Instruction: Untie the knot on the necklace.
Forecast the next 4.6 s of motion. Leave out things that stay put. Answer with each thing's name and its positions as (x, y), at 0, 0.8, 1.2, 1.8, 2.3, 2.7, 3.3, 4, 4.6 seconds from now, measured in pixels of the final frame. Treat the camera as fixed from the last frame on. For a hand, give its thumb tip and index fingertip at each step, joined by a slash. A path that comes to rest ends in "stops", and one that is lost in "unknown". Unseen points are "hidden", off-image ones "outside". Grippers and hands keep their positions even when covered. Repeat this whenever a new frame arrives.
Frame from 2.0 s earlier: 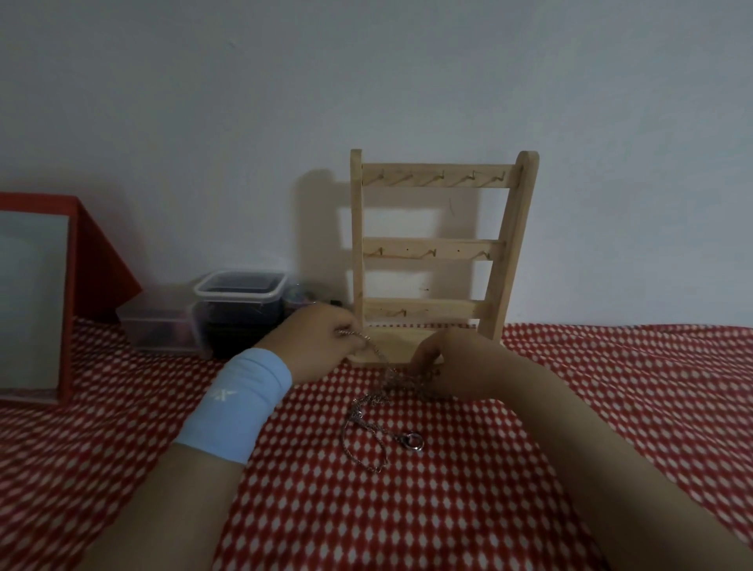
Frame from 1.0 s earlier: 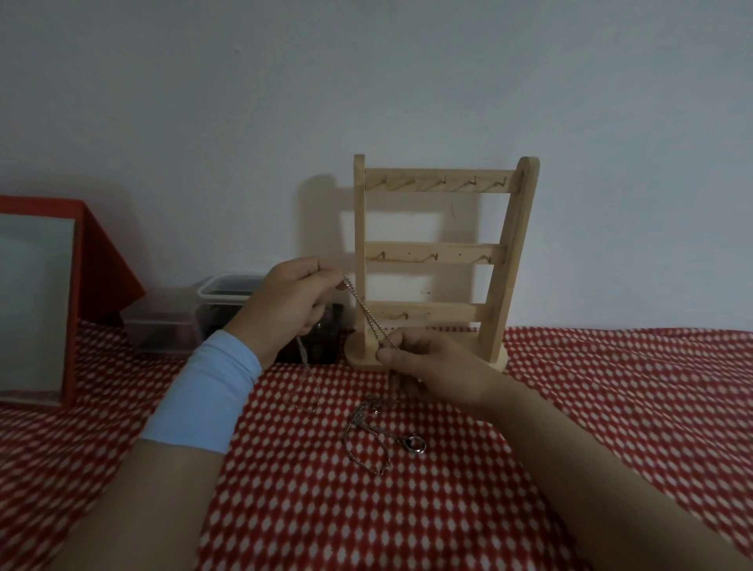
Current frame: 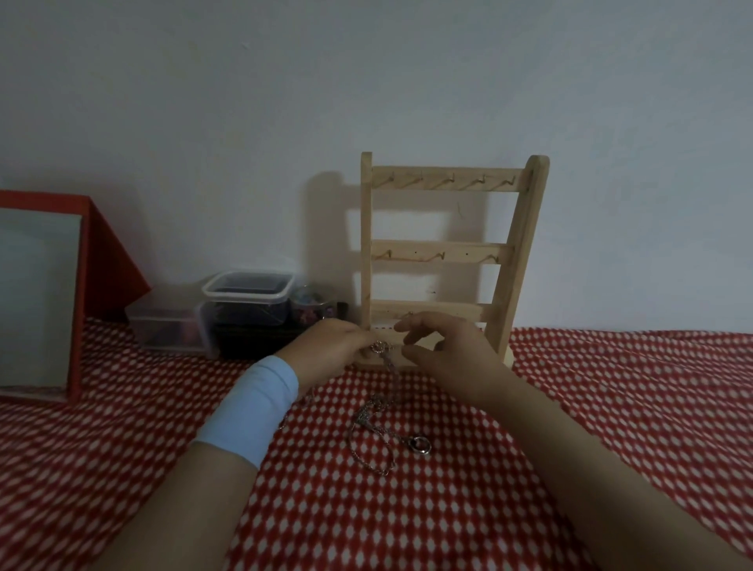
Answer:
silver ball-chain necklace: (379, 351) (378, 353) (372, 356) (364, 378) (371, 377) (372, 379) (370, 340) (355, 364) (344, 322)
leaf pendant necklace: (391, 383) (385, 384) (378, 375) (375, 392) (377, 400) (380, 394) (396, 360) (406, 372) (398, 385)
left hand: (375, 334)/(378, 360) (375, 326)/(376, 343) (366, 333)/(367, 347) (374, 356)/(369, 358) (381, 363)/(372, 362) (369, 356)/(371, 349) (370, 338)/(384, 330) (348, 332)/(342, 359) (349, 272)/(340, 298)
right hand: (404, 348)/(393, 329) (393, 362)/(391, 367) (434, 305)/(416, 316) (377, 371)/(380, 352) (368, 383)/(377, 391) (384, 365)/(408, 396) (398, 344)/(394, 380) (404, 336)/(414, 374) (371, 375)/(353, 348)

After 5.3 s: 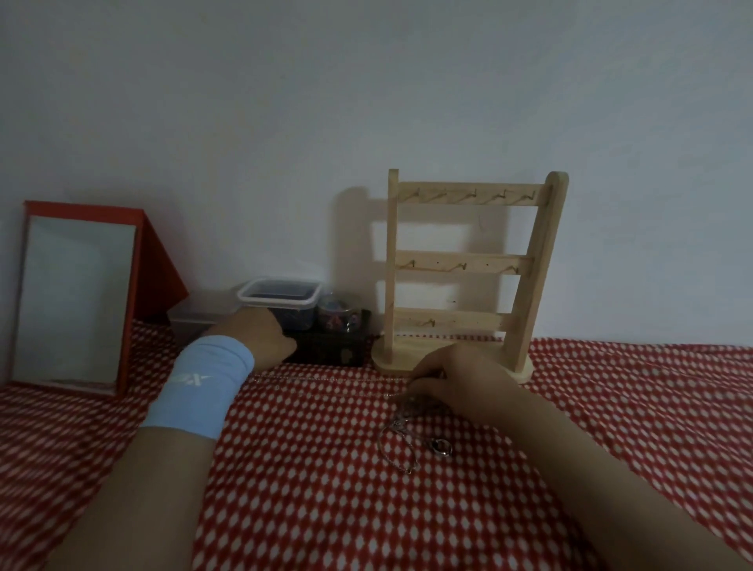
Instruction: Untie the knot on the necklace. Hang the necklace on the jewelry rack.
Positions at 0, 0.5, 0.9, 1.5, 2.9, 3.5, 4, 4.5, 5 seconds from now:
leaf pendant necklace: (412, 403) (412, 401) (391, 371) (356, 389) (347, 352) (351, 370) (332, 354) (346, 307) (383, 311)
ring pendant necklace with tangled chain: (409, 440) (409, 440) (409, 440) (409, 440) (407, 417) (445, 410) (427, 407) stops
left hand: (288, 341)/(268, 358) (369, 395)/(369, 387) (348, 370)/(353, 382) (328, 364)/(334, 373) (330, 345)/(336, 359) (318, 346)/(324, 355) (334, 331)/(340, 342) (301, 265)/(290, 289) (256, 160)/(267, 160)
right hand: (409, 383)/(405, 381) (427, 373)/(414, 378) (459, 328)/(443, 341) (441, 357)/(457, 369) (391, 321)/(385, 353) (424, 338)/(435, 357) (330, 346)/(325, 358) (399, 290)/(408, 307) (461, 259)/(494, 278)

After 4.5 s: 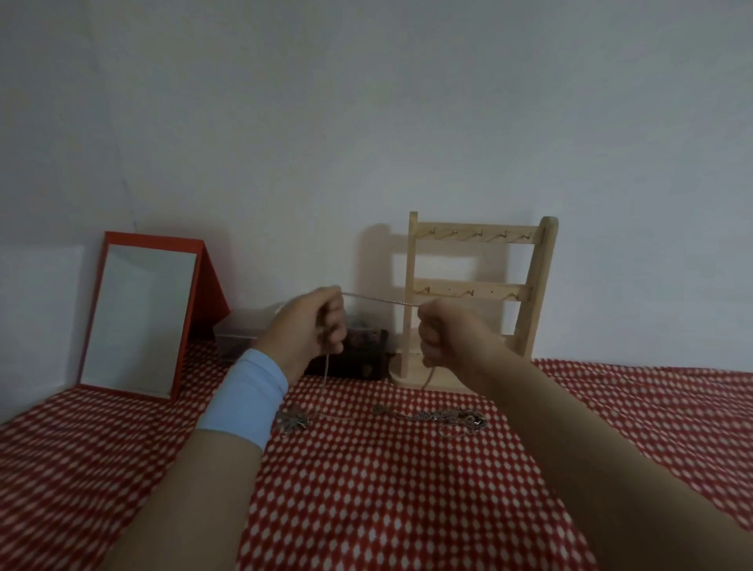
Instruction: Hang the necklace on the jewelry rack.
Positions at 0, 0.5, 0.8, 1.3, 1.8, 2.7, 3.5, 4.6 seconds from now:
leaf pendant necklace: (376, 324) (408, 327) (460, 320) (493, 329) (491, 301) (473, 299) (473, 286) (475, 282)
left hand: (340, 290)/(334, 308) (318, 211)/(326, 211) (436, 213)/(445, 192) (501, 251)/(513, 254) (464, 236)/(460, 249) (463, 274)/(459, 280) (464, 280)/(462, 297) (456, 301)/(444, 323)
right hand: (419, 311)/(427, 325) (470, 287)/(497, 303) (469, 261)/(460, 260) (502, 241)/(488, 248) (531, 245)/(552, 257) (493, 277)/(491, 287) (480, 283)/(472, 306) (456, 338)/(463, 361)

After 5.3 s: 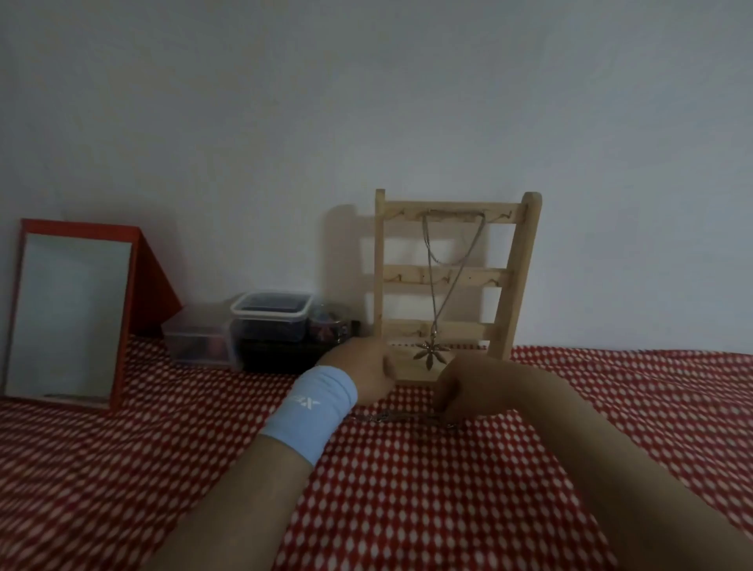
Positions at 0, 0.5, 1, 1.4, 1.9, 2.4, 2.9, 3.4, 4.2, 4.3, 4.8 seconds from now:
ring pendant necklace with tangled chain: (412, 418) (423, 405) (414, 404) (415, 402) (415, 400) (412, 400) (413, 398) (415, 396) (416, 396) (418, 394) (419, 381)
left hand: (390, 372)/(391, 380) (435, 396)/(437, 395) (410, 356)/(412, 367) (407, 369)/(404, 376) (427, 374)/(434, 375) (427, 350)/(428, 358) (422, 339)/(430, 356) (418, 343)/(419, 350) (423, 333)/(431, 347) (424, 332)/(429, 343) (423, 333)/(421, 357)
right hand: (442, 413)/(430, 406) (431, 380)/(428, 383) (436, 375)/(431, 380) (428, 351)/(444, 386) (437, 346)/(436, 374) (426, 368)/(422, 375) (421, 363)/(419, 370) (421, 353)/(421, 365) (424, 342)/(416, 360) (422, 354)/(422, 366) (424, 330)/(420, 358)

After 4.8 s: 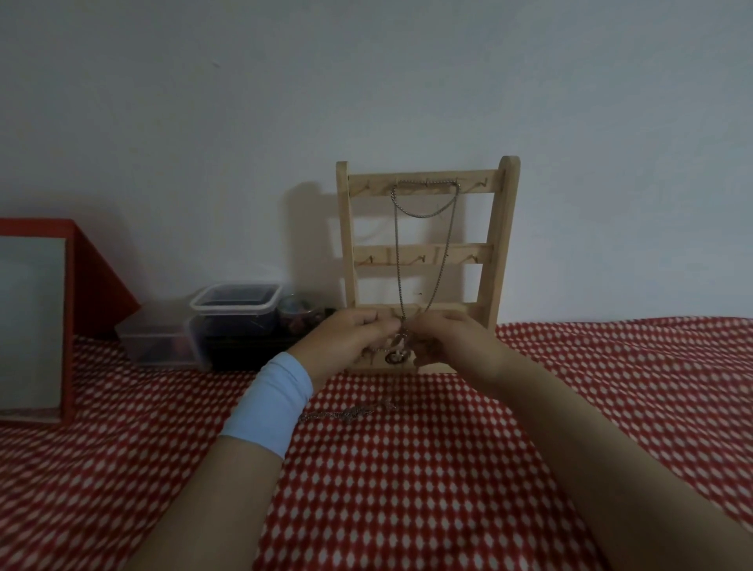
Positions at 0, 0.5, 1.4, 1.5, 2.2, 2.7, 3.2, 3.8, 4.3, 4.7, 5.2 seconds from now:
ring pendant necklace with tangled chain: (394, 371) (390, 366) (396, 389) (395, 392) (385, 393) (388, 392) (378, 396) (355, 391) (319, 434) (324, 447) (334, 447)
left hand: (398, 318)/(398, 344) (384, 301)/(389, 317) (380, 299)/(385, 316) (379, 300)/(379, 317) (382, 319)/(385, 338) (394, 324)/(398, 344) (392, 352)/(391, 346) (327, 352)/(335, 360) (276, 418)/(276, 436) (280, 408)/(297, 398) (313, 349)/(321, 361)
right hand: (399, 315)/(397, 345) (398, 350)/(409, 316) (403, 333)/(400, 345) (407, 340)/(406, 355) (404, 330)/(402, 342) (410, 345)/(412, 358) (391, 349)/(395, 356) (388, 324)/(390, 341) (312, 382)/(310, 401) (334, 388)/(324, 393) (336, 348)/(332, 377)

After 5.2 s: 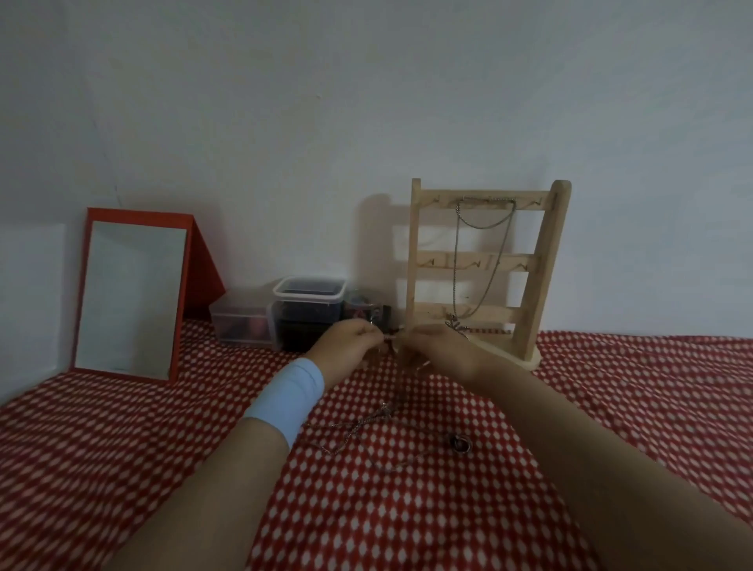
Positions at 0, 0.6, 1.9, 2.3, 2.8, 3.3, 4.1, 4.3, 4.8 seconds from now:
ring pendant necklace with tangled chain: (397, 418) (432, 415) stops
left hand: (381, 334)/(388, 345) (426, 294)/(421, 316) (440, 354)/(440, 345) (434, 340)/(438, 346) (435, 347)/(437, 352) (437, 336)/(443, 345) (433, 328)/(441, 343) (434, 327)/(445, 338) (439, 337)/(447, 339)
right hand: (401, 335)/(395, 360) (453, 317)/(456, 346) (443, 339)/(437, 347) (440, 338)/(442, 341) (441, 339)/(440, 347) (444, 331)/(446, 349) (438, 337)/(437, 333) (442, 331)/(438, 329) (443, 326)/(442, 340)

